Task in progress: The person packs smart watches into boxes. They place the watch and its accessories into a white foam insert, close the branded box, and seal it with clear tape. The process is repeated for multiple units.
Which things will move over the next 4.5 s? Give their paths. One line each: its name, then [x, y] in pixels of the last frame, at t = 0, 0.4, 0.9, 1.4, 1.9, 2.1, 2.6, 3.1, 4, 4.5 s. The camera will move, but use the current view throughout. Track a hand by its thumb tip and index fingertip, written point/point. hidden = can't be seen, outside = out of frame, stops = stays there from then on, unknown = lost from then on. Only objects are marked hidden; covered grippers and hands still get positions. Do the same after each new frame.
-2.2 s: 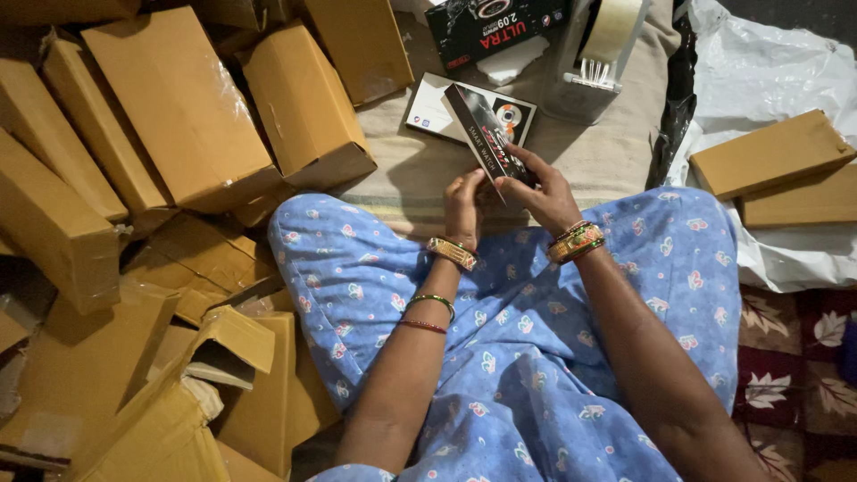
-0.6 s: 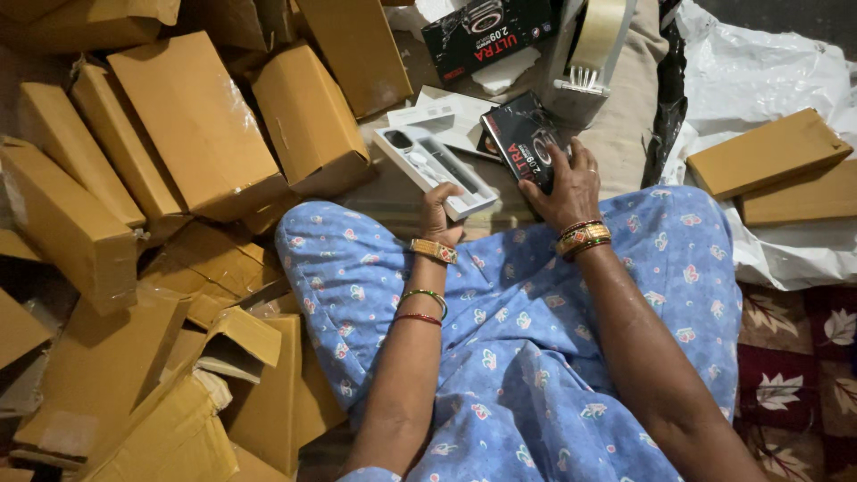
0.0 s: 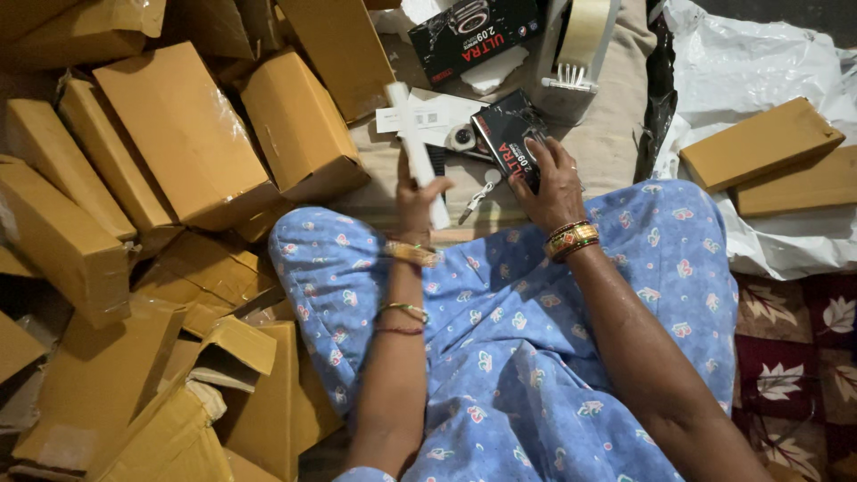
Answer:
white box tray with moulded insert: [418, 154] [371, 165] [413, 163] [457, 174] [456, 164] [419, 157] [365, 156] [411, 160] [315, 160] [351, 159]
white charging cable: [479, 195] [475, 205] [512, 165] [484, 166] [450, 181] [424, 179] [378, 177] [424, 183] [352, 192] [380, 193]
long black ribbed watch strap: [437, 159] [437, 159] hidden hidden hidden hidden [440, 198] [477, 146] [334, 152] [368, 155]
black watch strap with buckle: hidden hidden hidden hidden hidden hidden [426, 169] [426, 169] [426, 169] [465, 191]
left hand: [449, 178]/[409, 139] [347, 183]/[396, 151] [391, 168]/[432, 155] [430, 171]/[455, 170] [423, 165]/[452, 164] [391, 163]/[438, 147] [340, 168]/[378, 134] [398, 168]/[421, 152] [287, 185]/[324, 140] [324, 172]/[362, 145]
right hand: [513, 181]/[532, 138] [486, 216]/[475, 192] [516, 158]/[522, 150] [485, 161]/[487, 162] [468, 185]/[462, 184] [502, 156]/[500, 156] [456, 221]/[433, 198] [485, 166]/[501, 144] [439, 227]/[425, 190] [459, 188]/[458, 182]

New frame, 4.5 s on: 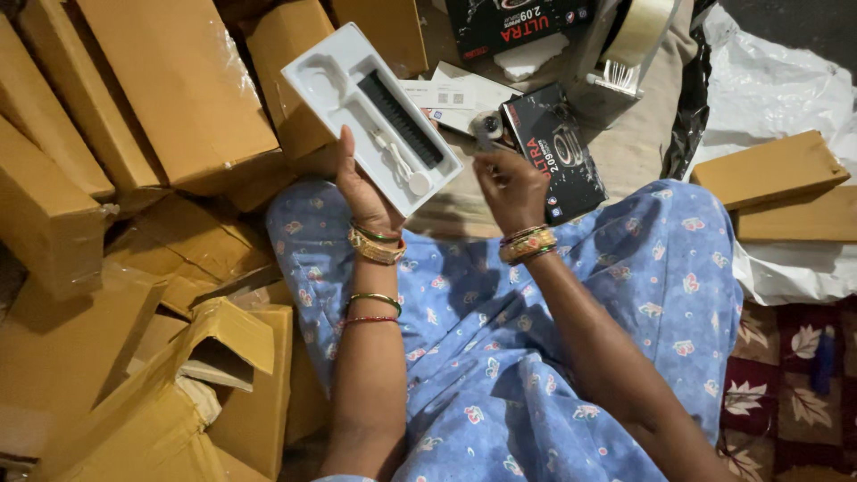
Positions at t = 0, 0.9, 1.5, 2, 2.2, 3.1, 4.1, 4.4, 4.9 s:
white box tray with moulded insert: [372, 119] [388, 126] [392, 121] [415, 122] [427, 125] [505, 193] [374, 130] [385, 129] [465, 154]
white charging cable: [400, 162] [412, 163] [415, 159] [431, 161] [439, 165] [486, 229] [396, 171] [404, 169] [478, 191]
long black ribbed watch strap: [400, 118] [413, 125] [416, 120] [441, 126] [451, 131] [522, 216] [401, 131] [411, 131] [458, 149]
black watch strap with buckle: [493, 171] [417, 130] [418, 124] [445, 132] [456, 138] [523, 223] [404, 136] [413, 137] hidden
smartwatch body: [487, 126] [487, 126] [485, 124] [515, 125] [526, 141] [528, 138] [326, 87] [340, 82] [446, 99]
white paper leaflet with QR codes: [439, 95] [439, 95] [439, 95] [439, 95] [439, 95] [439, 95] [418, 98] [460, 100] [493, 128]
left hand: [341, 130]/[385, 104] [364, 133]/[392, 115] [366, 126]/[396, 108] [390, 121]/[435, 106] [403, 122]/[436, 113] [482, 156]/[528, 177] [323, 130]/[377, 104] [341, 132]/[390, 111] [433, 138]/[474, 131]
right hand: [480, 167]/[481, 159] [493, 165]/[499, 136] [477, 146]/[474, 133] [532, 139]/[519, 129] [548, 128]/[524, 121] [534, 132]/[550, 123] [429, 130]/[434, 92] [476, 123]/[480, 129] [495, 145]/[504, 122]

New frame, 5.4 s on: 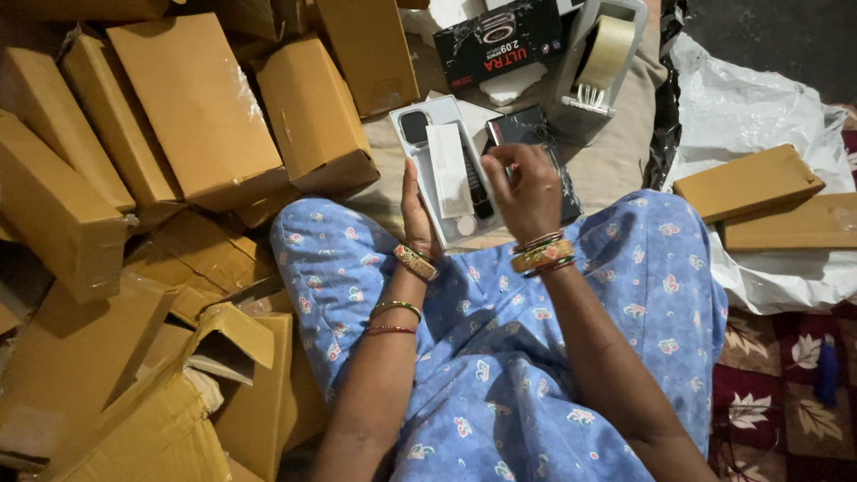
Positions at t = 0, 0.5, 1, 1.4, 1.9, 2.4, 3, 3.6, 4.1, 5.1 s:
black ULTRA smartwatch box lid: [530, 139] [524, 140] [439, 150] [433, 150] [430, 149] [447, 151] [579, 87] [601, 75] [575, 99] [590, 149]
white box tray with moulded insert: [445, 171] [425, 161] [404, 169] [400, 168] hidden hidden hidden hidden hidden hidden
white charging cable: [465, 224] [448, 208] hidden hidden hidden hidden hidden hidden hidden hidden
long black ribbed watch strap: [477, 185] [457, 185] hidden hidden hidden hidden hidden hidden hidden hidden
smartwatch body: [415, 127] [388, 123] hidden hidden hidden hidden hidden hidden hidden hidden
slim brown cardboard box: [367, 54] [367, 54] [367, 54] [367, 54] [367, 54] [367, 54] [381, 20] [484, 117] [478, 173] [429, 179]
left hand: [405, 161]/[444, 150] [384, 157]/[415, 140] [388, 160]/[437, 145] [386, 158]/[438, 147] [397, 159]/[440, 152] [429, 161]/[447, 155] [403, 12]/outside [454, 178]/[407, 80] [439, 150]/[431, 121] [382, 148]/[391, 162]
right hand: [489, 162]/[498, 161] [509, 196]/[551, 146] [437, 216]/[469, 148] [432, 215]/[467, 151] [430, 220]/[460, 151] [486, 197]/[487, 189] [592, 155]/[602, 140] [620, 142]/[629, 120] [602, 154]/[618, 131] [696, 165]/[672, 154]

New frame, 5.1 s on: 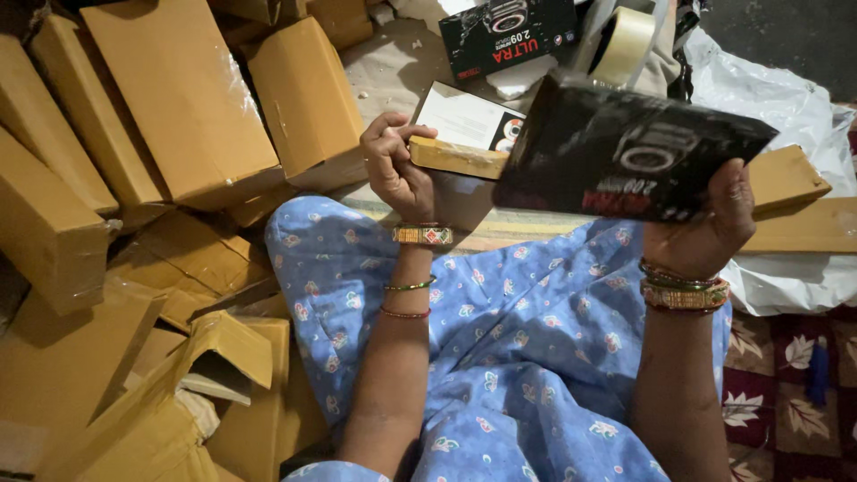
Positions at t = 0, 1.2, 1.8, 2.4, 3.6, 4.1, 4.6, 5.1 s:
black ULTRA smartwatch box lid: [629, 150] [617, 110] [586, 136] [605, 155] [468, 158] [476, 158] hidden hidden
slim brown cardboard box: [458, 181] [483, 190] [490, 198] [492, 207] [465, 178] [469, 178] [469, 182] [477, 184]
left hand: [394, 136]/[403, 151] [459, 150]/[452, 116] [476, 165]/[465, 123] [478, 171]/[468, 126] [397, 140]/[407, 121] [433, 158]/[430, 129] [434, 161]/[446, 144] [452, 171]/[457, 150]
right hand: [735, 169]/[710, 156] [734, 117]/[719, 94] [678, 162]/[724, 118] [677, 165]/[717, 118] [511, 152]/[526, 115] [529, 149]/[519, 125] [520, 173]/[509, 145] [504, 177]/[511, 148]

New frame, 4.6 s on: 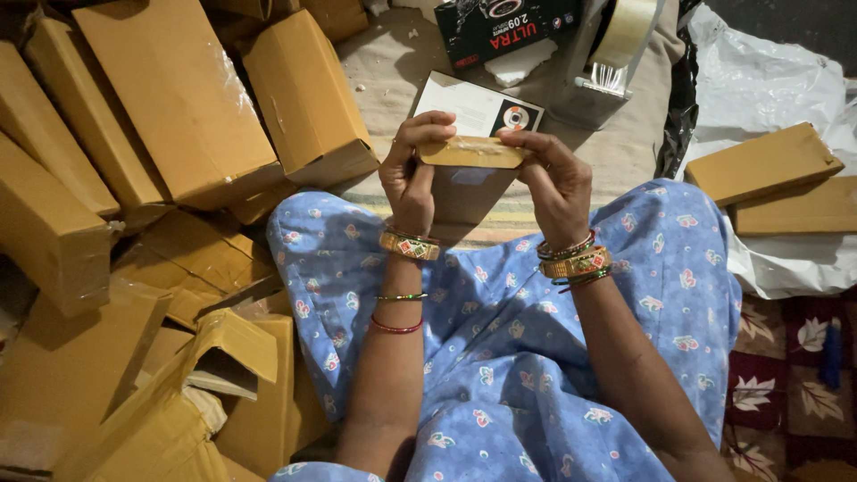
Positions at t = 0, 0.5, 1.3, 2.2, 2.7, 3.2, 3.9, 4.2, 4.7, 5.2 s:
slim brown cardboard box: [470, 174] [475, 175] [469, 178] [473, 167] [471, 165] [472, 165] [470, 159] [458, 169] [454, 176] [446, 187]
left hand: [435, 153]/[446, 135] [453, 163]/[457, 142] [466, 161]/[451, 162] [487, 180]/[456, 155] [491, 174]/[455, 150] [490, 171]/[456, 148] [481, 157]/[454, 125] [461, 159]/[451, 127] [463, 141]/[437, 141] [412, 130]/[406, 127]
right hand: [522, 163]/[511, 135] [506, 167]/[513, 139] [560, 139]/[579, 105] [629, 75]/[630, 72] [628, 95]/[621, 97] [595, 106]/[595, 116] [574, 123]/[578, 119] [467, 146]/[479, 141] [465, 144]/[535, 56] [442, 167]/[431, 143]

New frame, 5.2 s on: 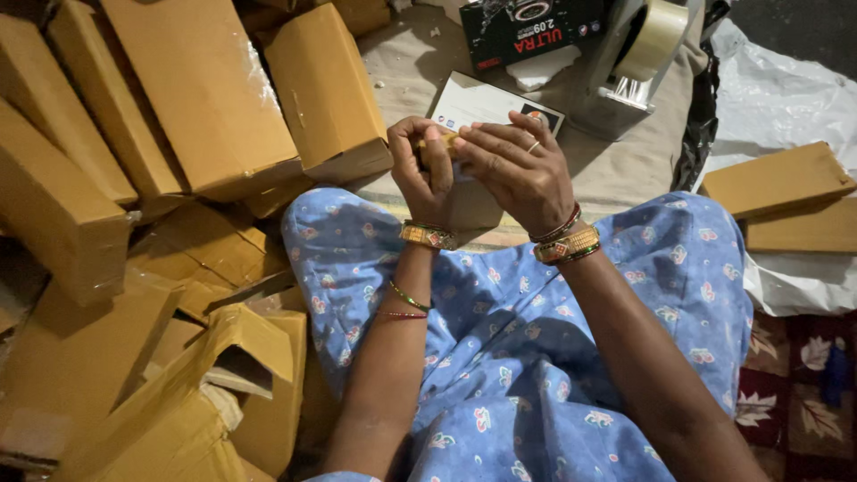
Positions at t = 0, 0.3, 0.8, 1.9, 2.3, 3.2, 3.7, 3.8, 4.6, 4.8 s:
slim brown cardboard box: [469, 187] [526, 189] [537, 184] [606, 182] [546, 198] [549, 201] [671, 189] [729, 160] outside outside
left hand: [435, 128]/[429, 125] [512, 177]/[464, 125] [462, 175]/[430, 156] [439, 149]/[442, 137] [412, 152]/[421, 157] [426, 152]/[442, 156] [414, 145]/[442, 147] [421, 145]/[443, 146] [466, 156]/[470, 155] [472, 156]/[475, 154]
right hand: [465, 167]/[456, 143] [507, 159]/[511, 132] [567, 170]/[581, 156] [608, 140]/[613, 122] [553, 159]/[577, 136] [542, 171]/[583, 151] [628, 145]/[635, 129] [714, 131]/[721, 120] outside outside

